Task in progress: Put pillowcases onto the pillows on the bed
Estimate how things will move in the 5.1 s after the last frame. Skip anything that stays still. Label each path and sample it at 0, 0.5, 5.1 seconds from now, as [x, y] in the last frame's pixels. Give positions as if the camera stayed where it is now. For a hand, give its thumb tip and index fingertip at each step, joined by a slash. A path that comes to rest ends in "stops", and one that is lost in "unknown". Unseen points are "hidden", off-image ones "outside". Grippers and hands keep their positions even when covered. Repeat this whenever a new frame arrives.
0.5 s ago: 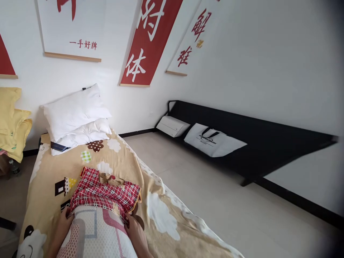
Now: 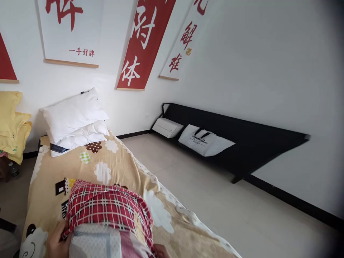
gray and pink patterned pillow: [105, 242] [100, 235] outside
red plaid pillowcase: [107, 206] [100, 196] [93, 225]
left hand: [70, 227]/[69, 229] [70, 213]/[76, 205] [42, 253]/[51, 232]

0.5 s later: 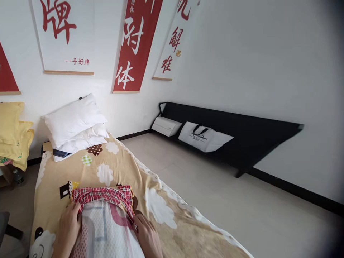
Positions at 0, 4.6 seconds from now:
gray and pink patterned pillow: [105, 233] outside
red plaid pillowcase: [103, 196] [97, 223]
left hand: [75, 213]/[80, 206] [51, 252]/[58, 232]
right hand: [133, 221]/[130, 221] outside/[136, 242]

